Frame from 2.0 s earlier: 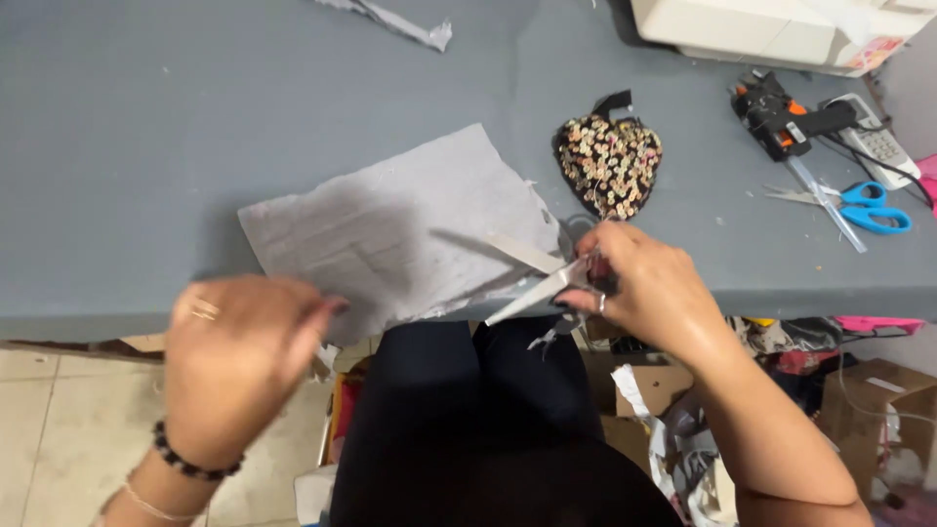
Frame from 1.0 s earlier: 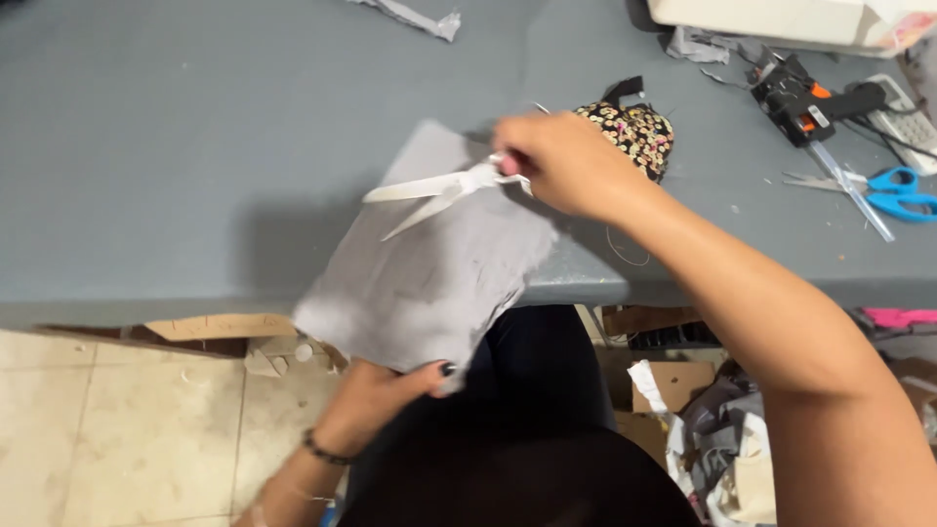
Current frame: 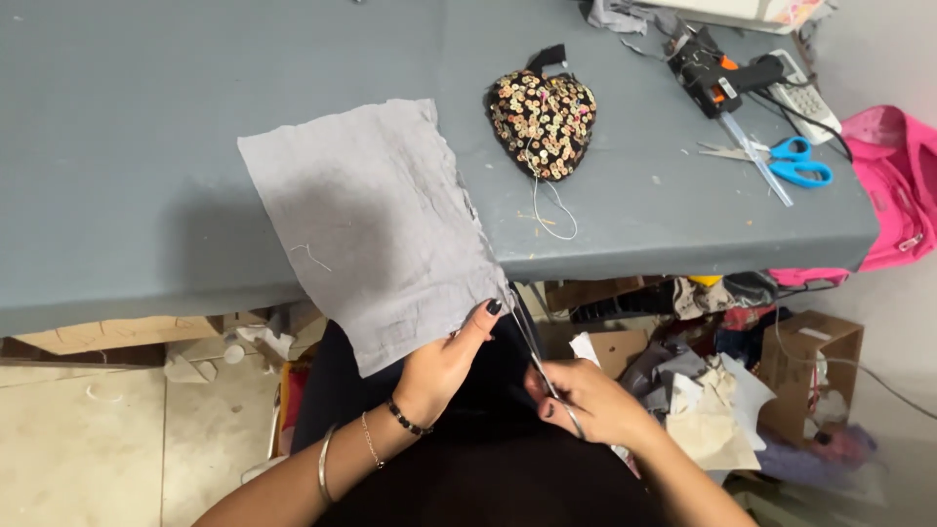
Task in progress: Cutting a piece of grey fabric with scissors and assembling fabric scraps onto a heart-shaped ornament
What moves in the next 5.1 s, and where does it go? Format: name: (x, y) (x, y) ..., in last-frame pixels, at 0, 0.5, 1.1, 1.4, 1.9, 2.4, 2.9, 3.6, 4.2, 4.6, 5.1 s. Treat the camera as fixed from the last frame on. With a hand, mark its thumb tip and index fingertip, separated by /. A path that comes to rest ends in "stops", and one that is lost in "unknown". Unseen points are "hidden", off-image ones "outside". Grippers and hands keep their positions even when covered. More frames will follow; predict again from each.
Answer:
grey rectangular fabric piece: (378, 227) (381, 235) (381, 239) (381, 243) (375, 248) (377, 252) (375, 253) (396, 243) (462, 200) (481, 169) (505, 197)
large silver scissors: (533, 351) (517, 352) (512, 349) (516, 346) (502, 343) (503, 340) (505, 343) (504, 339) (530, 329) (544, 322) (556, 339)
left hand: (489, 307)/(501, 307) (496, 316)/(510, 319) (494, 316)/(500, 304) (496, 323)/(504, 313) (495, 332)/(494, 316) (497, 340)/(489, 314) (487, 364)/(495, 346) (409, 170)/(391, 152) (527, 114)/outside (569, 11)/outside (629, 79)/(610, 35)
right hand: (538, 409)/(542, 403) (516, 395)/(517, 390) (510, 393)/(510, 392) (506, 391)/(511, 398) (506, 395)/(510, 390) (501, 391)/(519, 401) (505, 396)/(508, 387) (504, 391)/(519, 383) (518, 383)/(536, 358) (525, 374)/(544, 348) (547, 389)/(542, 346)

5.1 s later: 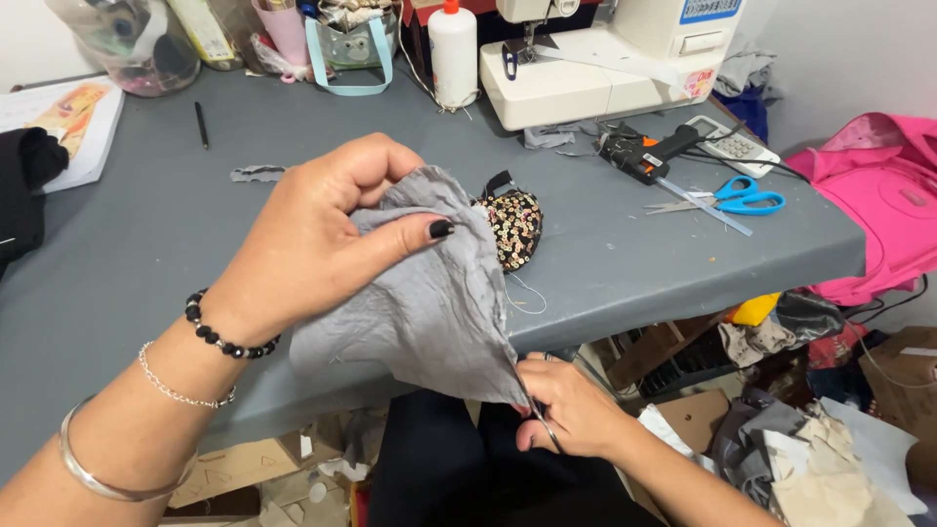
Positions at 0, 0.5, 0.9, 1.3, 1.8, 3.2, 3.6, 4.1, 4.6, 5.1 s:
grey rectangular fabric piece: (422, 300) (412, 301) (426, 304) (417, 312) (411, 313) (416, 333) (420, 335) (421, 326) (406, 331) (410, 331)
large silver scissors: (530, 401) (536, 407) (528, 408) (520, 401) (510, 383) (506, 368) (512, 355) (511, 331) (500, 320) (504, 300)
left hand: (440, 224)/(426, 206) (419, 193)/(401, 192) (432, 217)/(425, 201) (442, 228)/(433, 209) (426, 205)/(418, 206) (446, 230)/(449, 242) (445, 225)/(440, 239) (449, 218)/(446, 241) (443, 240)/(430, 251) (456, 239)/(437, 255)
right hand: (520, 443)/(529, 412) (509, 434)/(531, 415) (506, 438)/(526, 409) (517, 437)/(510, 404) (505, 430)/(510, 415) (507, 422)/(517, 390) (502, 406)/(528, 387) (502, 387)/(526, 367) (499, 382)/(515, 360) (492, 357)/(526, 341)

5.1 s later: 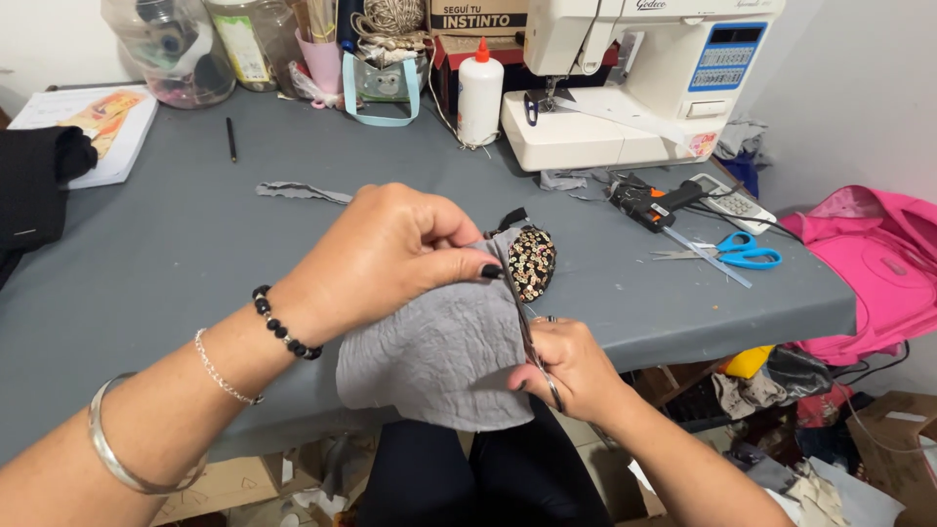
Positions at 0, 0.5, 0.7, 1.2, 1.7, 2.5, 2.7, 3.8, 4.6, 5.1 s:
grey rectangular fabric piece: (442, 344) (436, 327) (433, 324) (419, 282) (383, 209) (310, 310) (328, 316) (332, 294) (357, 286) (351, 230)
large silver scissors: (524, 325) (520, 298) (513, 281) (492, 210) (500, 170) (421, 178) (406, 185) (417, 197) (441, 171) (483, 145)
left hand: (494, 260)/(473, 274) (487, 238)/(471, 255) (481, 227)/(464, 243) (465, 169)/(462, 172) (379, 78)/(385, 86) (189, 294)/(192, 287) (329, 245)/(328, 201) (345, 222)/(350, 215) (356, 239)/(355, 229) (300, 216)/(299, 211)
right hand: (513, 378)/(542, 367) (514, 354)/(542, 344) (510, 339)/(531, 335) (481, 252)/(510, 269) (444, 238)/(487, 229) (392, 235)/(400, 233) (378, 243)/(382, 229) (394, 246)/(397, 238) (401, 218)/(407, 211) (429, 176)/(441, 173)

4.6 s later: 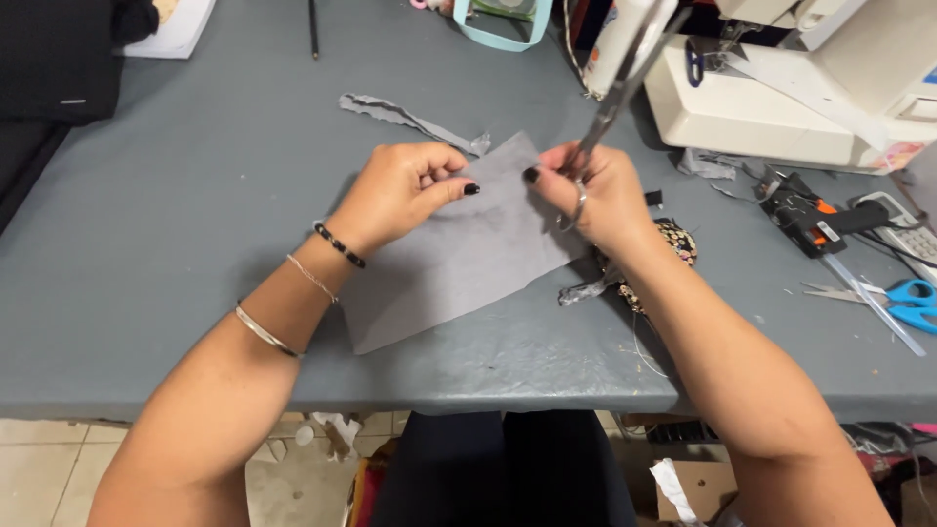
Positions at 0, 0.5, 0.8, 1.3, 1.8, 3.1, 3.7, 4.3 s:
grey rectangular fabric piece: (454, 252) (457, 180) (480, 199) (490, 212) (503, 191) (496, 236) (511, 237) (516, 239)
large silver scissors: (597, 129) (663, 103) (637, 125) (713, 122) (679, 135) (580, 199) (631, 141) (655, 130)
left hand: (464, 193)/(464, 180) (399, 149)/(397, 141) (455, 172)/(457, 126) (447, 193)/(461, 165) (493, 199)/(493, 149) (480, 188)/(476, 212) (493, 188)/(494, 200) (509, 206)/(501, 205)
right hand: (528, 180)/(535, 171) (575, 131)/(588, 129) (549, 156)/(555, 161) (585, 135)/(589, 108) (571, 149)/(583, 146) (502, 230)/(519, 178) (539, 182)/(546, 166) (564, 170)/(569, 156)

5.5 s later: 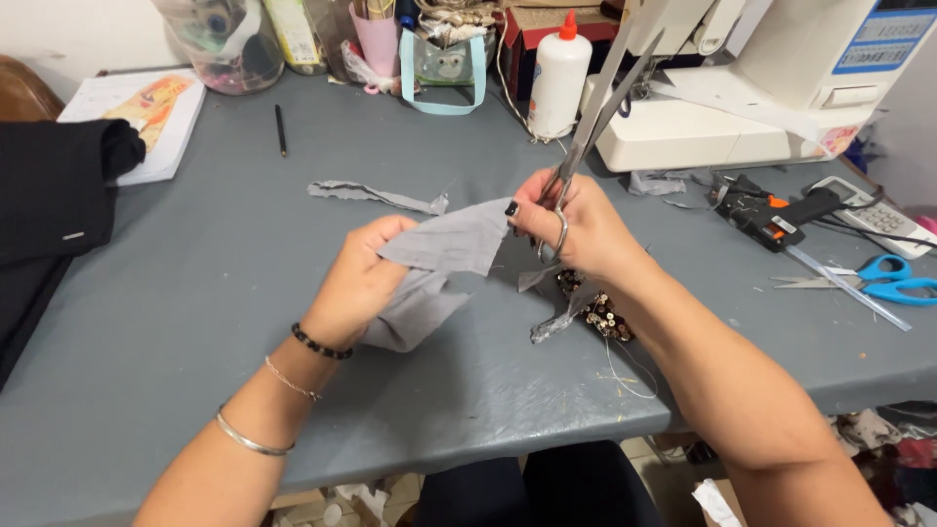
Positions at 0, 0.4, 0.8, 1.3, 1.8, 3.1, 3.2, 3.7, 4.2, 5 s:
grey rectangular fabric piece: (436, 266) (421, 287) (416, 280) (426, 282) (439, 265) (467, 248) (472, 223) (360, 363) (353, 385) (355, 386)
large silver scissors: (571, 164) (525, 193) (474, 234) stops
left hand: (412, 253)/(434, 245) (404, 223)/(421, 256) (394, 213)/(420, 239) (438, 243)/(448, 230) (451, 308)/(444, 288) (405, 284)/(404, 267) (370, 286)/(367, 274) (179, 434)/(218, 417) (461, 378)/(460, 331) (468, 393)/(441, 325)
right hand: (509, 208)/(517, 208) (482, 246)/(491, 249) (509, 247)/(509, 229) (481, 236)/(480, 245) (539, 192)/(533, 190) (587, 131)/(577, 154) (604, 119)/(591, 134) (510, 380)/(492, 384) (499, 363)/(496, 355) (508, 322)/(524, 329)

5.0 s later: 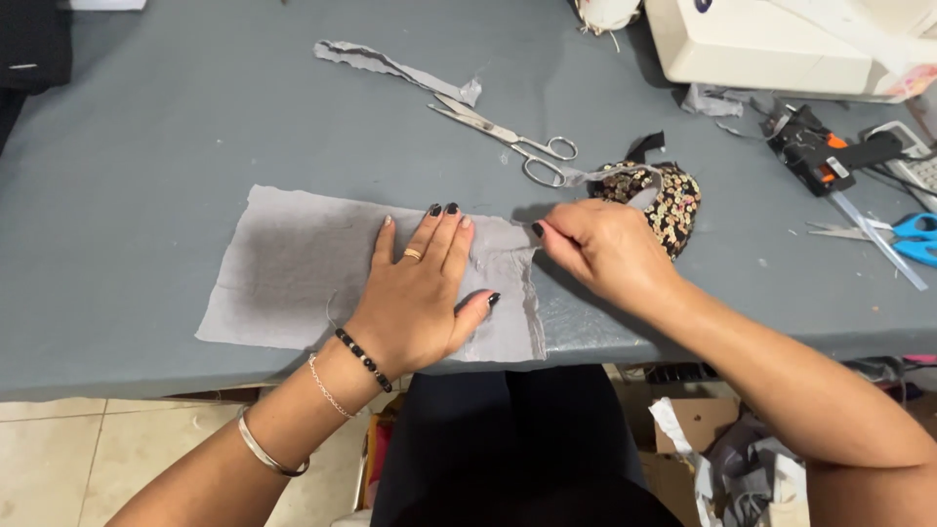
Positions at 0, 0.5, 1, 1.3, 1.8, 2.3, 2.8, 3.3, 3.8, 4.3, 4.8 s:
grey rectangular fabric piece: (359, 278) (362, 278) (392, 281) (410, 283) stops
large silver scissors: (505, 135) (505, 135) (505, 135) (505, 135) (505, 135) (505, 135) (505, 135) (524, 115) (674, 69) stops
long grey fabric strip: (398, 69) (398, 69) (398, 69) (398, 69) (399, 82) (748, 41) hidden hidden hidden hidden hidden
frayed grey fabric trimming: (632, 181) (632, 181) (632, 181) (647, 210) (826, 36) (787, 72) hidden hidden hidden hidden hidden
crumpled grey fabric scraps: (713, 101) (713, 101) (713, 101) (713, 101) (713, 101) (713, 101) (711, 87) (809, 64) (831, 82) (847, 42) outside
left hand: (487, 297)/(464, 224) (499, 311)/(467, 228) (453, 268)/(434, 212) (471, 136)/(487, 128) (347, 94)/(367, 92) (671, 40)/(701, 34) (601, 126)/(616, 110) (515, 174)/(540, 131) (717, 142)/(729, 60) (792, 88)/(803, 63) outside
right hand: (539, 229)/(552, 238) (487, 314)/(477, 240) (595, 221)/(589, 188) (640, 185)/(644, 156) outside (699, 80)/(723, 11) (748, 73)/(749, 57) (863, 29)/(876, 33) (895, 13)/(894, 19) outside outside

